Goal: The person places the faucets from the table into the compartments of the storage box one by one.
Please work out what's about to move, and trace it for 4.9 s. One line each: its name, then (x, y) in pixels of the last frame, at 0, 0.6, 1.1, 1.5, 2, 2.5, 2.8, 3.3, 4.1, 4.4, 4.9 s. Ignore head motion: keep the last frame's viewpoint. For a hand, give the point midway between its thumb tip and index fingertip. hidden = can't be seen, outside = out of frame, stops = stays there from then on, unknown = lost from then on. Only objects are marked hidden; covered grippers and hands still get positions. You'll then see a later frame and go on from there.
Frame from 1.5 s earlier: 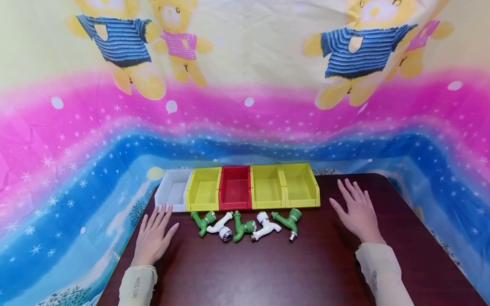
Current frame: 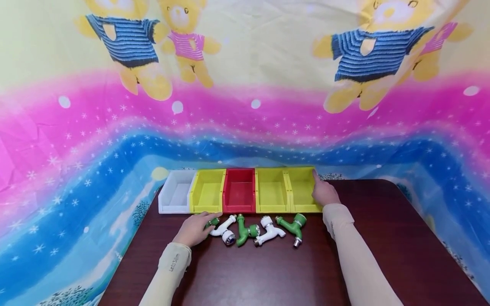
green plastic faucet: (209, 225) (210, 225) (210, 225) (207, 212) (201, 202) (193, 190) (186, 185) (177, 185) (179, 187) stops
left hand: (220, 222) (221, 224) (218, 224) (219, 213) (210, 204) (203, 191) (196, 185) (185, 183) (187, 187) stops

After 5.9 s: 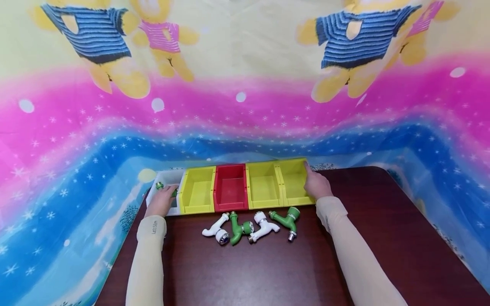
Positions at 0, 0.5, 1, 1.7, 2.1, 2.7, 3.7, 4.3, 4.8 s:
left hand: (180, 192) (180, 194) (179, 194) (180, 194) (180, 194) (179, 194) (179, 193) (179, 191) (194, 187)

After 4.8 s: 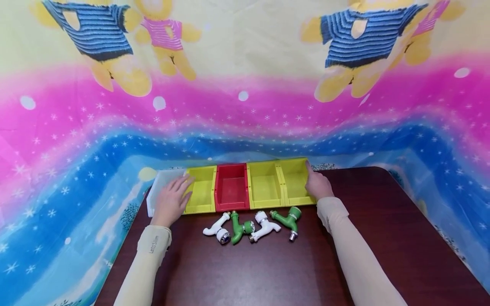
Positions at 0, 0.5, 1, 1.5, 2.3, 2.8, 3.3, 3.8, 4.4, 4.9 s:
white faucet with chrome knob: (218, 228) (218, 228) (220, 228) (220, 229) (222, 223) (219, 223) (215, 207) (209, 190) (204, 185) (201, 186)
left hand: (195, 187) (224, 234) (225, 235) (225, 236) (228, 229) (229, 229) (223, 209) (215, 194) (210, 187) (205, 186)

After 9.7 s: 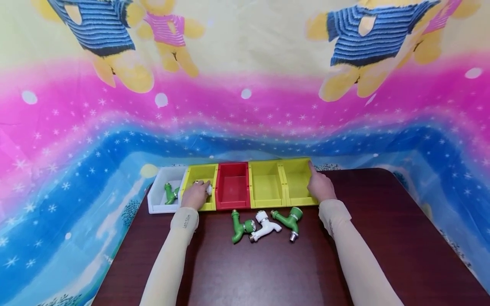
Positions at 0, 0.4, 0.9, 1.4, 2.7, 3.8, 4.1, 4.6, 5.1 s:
green plastic faucet: (240, 228) (240, 228) (240, 228) (244, 227) (242, 205) (233, 179) (232, 179) (234, 182) (235, 183)
left hand: (211, 187) (208, 182) (238, 204) (252, 229) (250, 213) (241, 183) stops

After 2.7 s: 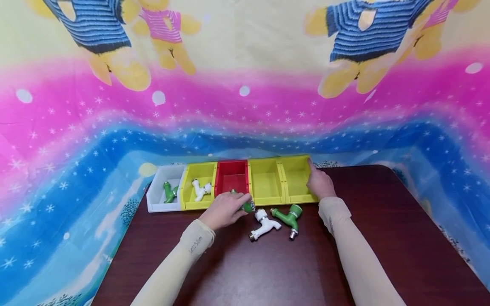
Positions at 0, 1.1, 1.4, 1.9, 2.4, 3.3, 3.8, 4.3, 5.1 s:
green plastic faucet: (241, 203) (232, 177) (232, 177) (234, 180) (234, 182) stops
left hand: (250, 211) (240, 181) (239, 180) (241, 182) stops

